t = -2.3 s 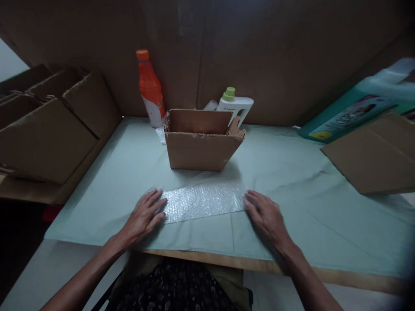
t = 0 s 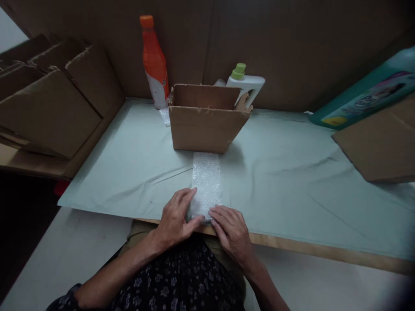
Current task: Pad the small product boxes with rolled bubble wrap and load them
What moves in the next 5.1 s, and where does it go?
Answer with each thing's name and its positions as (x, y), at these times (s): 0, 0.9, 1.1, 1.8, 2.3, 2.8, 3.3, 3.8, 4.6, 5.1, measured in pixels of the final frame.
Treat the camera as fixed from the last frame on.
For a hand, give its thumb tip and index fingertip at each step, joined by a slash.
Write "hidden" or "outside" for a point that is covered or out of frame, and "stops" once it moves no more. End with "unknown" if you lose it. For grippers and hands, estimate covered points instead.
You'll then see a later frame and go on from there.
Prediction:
bubble wrap strip: (206, 188) (205, 189) (206, 186) (210, 186) (211, 186) (206, 189) (215, 200) (241, 77) (188, 108) (188, 108)
left hand: (199, 214)/(198, 190) (191, 208)/(197, 197) (190, 203)/(197, 191) (198, 193)/(199, 181) (201, 186)/(200, 172) (206, 197)/(207, 189) (202, 208)/(211, 177) (179, 125)/(185, 120) (178, 139)/(162, 111) (189, 144)/(181, 127)
right hand: (214, 218)/(205, 213) (211, 214)/(210, 201) (211, 218)/(206, 210) (210, 208)/(209, 196) (213, 202)/(214, 189) (212, 195)/(210, 187) (213, 201)/(208, 196) (253, 81)/(250, 65) (249, 96)/(242, 91) (223, 144)/(229, 129)

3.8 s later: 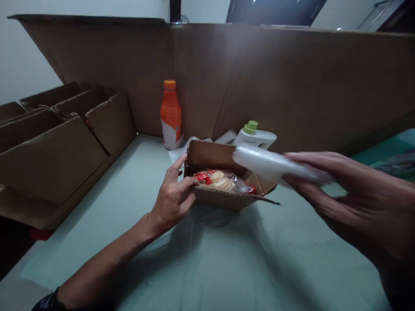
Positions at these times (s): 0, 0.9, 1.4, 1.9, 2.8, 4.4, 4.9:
small cardboard box with cracker packet: (224, 177) (220, 179) (218, 179) (250, 226) hidden (318, 236) outside
bubble wrap strip: (276, 166) (201, 164) (201, 164) (201, 164) (201, 164) (201, 164) hidden
left hand: (190, 186)/(199, 183) (187, 201)/(173, 169) (198, 203)/(189, 178) (203, 254)/(196, 222) outside (244, 225)/(240, 199) (371, 226)/(368, 205)
right hand: (292, 174)/(287, 157) (277, 174)/(266, 164) (237, 207)/(243, 187) (268, 267)/(272, 251) unknown

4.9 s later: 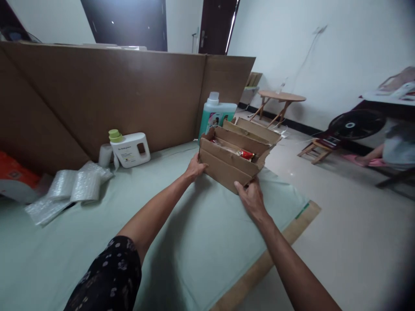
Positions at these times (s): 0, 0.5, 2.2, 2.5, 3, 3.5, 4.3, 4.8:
small cardboard box with cracker packet: (230, 161) (231, 153) hidden hidden (194, 160) stops
small cardboard box with red packet: outside outside outside outside hidden outside (48, 234) (70, 222)
left hand: (208, 166)/(206, 153) (224, 177)/(215, 159) outside unknown
right hand: (236, 182)/(244, 172) (229, 183)/(239, 170) (125, 250)/(122, 238) (73, 293)/(62, 285) (78, 291)/(66, 286) outside (77, 186)/(76, 166) (119, 225)/(115, 216)

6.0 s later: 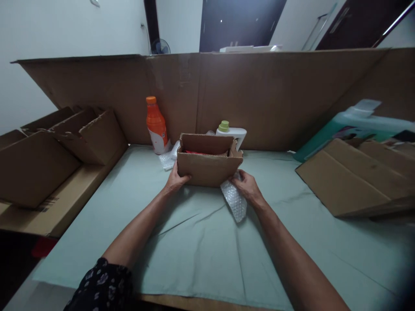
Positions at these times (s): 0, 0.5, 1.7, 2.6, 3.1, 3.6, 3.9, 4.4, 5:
bubble wrap strip: (235, 199) (216, 222) (201, 224) (205, 230) (199, 239) (194, 235) (207, 260) (204, 238) (200, 239)
left hand: (191, 175)/(184, 158) (193, 216)/(199, 207) (182, 177)/(175, 161) (182, 264)/(185, 264) (174, 248)/(181, 259) (174, 256)/(169, 266) (189, 271)/(178, 283) (184, 256)/(190, 235) (180, 249)/(187, 237)
right hand: (230, 177)/(229, 174) (222, 222)/(213, 194) (223, 181)/(227, 171) (208, 198)/(201, 188) (222, 215)/(220, 217) (209, 213)/(207, 207) (215, 228)/(207, 220) (209, 214)/(210, 204) (209, 218)/(212, 205)

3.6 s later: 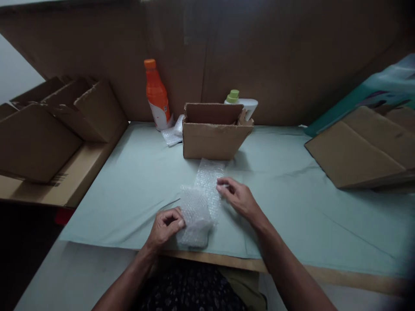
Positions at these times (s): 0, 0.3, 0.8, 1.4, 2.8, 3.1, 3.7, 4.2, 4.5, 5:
bubble wrap strip: (201, 206) (215, 224) (211, 208) (207, 209) (211, 214) (210, 213) (208, 204) (207, 194) stops
left hand: (185, 221)/(179, 230) (200, 232)/(189, 242) (192, 222)/(197, 205) (188, 217)/(195, 208) (211, 226)/(208, 205) (204, 224)/(205, 206) (197, 226)/(206, 210) (198, 208)/(198, 191) (199, 220)/(202, 205) (199, 219)/(207, 209)
right hand: (216, 185)/(214, 181) (223, 198)/(215, 192) (215, 187)/(217, 178) (215, 191)/(218, 180) (202, 180)/(198, 172) (224, 210)/(213, 199) (219, 235)/(212, 236) (217, 227)/(210, 216) (214, 217)/(208, 212) (218, 220)/(212, 216)

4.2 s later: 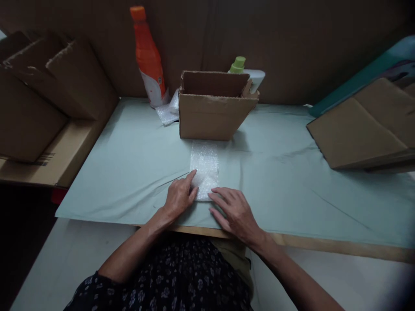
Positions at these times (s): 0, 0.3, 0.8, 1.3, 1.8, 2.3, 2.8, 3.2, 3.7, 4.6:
bubble wrap strip: (204, 174) (205, 171) (204, 172) (206, 173) (203, 178) (204, 187) (204, 190) (198, 199) (225, 202) (225, 96)
left hand: (195, 187)/(196, 170) (195, 197)/(199, 183) (195, 197)/(204, 188) (193, 197)/(206, 183) (193, 188)/(195, 175) (194, 200)/(200, 191) (195, 196)/(191, 179) (200, 200)/(198, 190) (209, 157)/(209, 131) (189, 128)/(197, 124)
right hand: (213, 204)/(206, 194) (211, 194)/(205, 190) (214, 198)/(208, 194) (216, 194)/(211, 194) (220, 201)/(212, 193) (213, 201)/(204, 195) (213, 200)/(207, 192) (208, 201)/(206, 197) (224, 193)/(225, 192) (232, 93)/(225, 90)

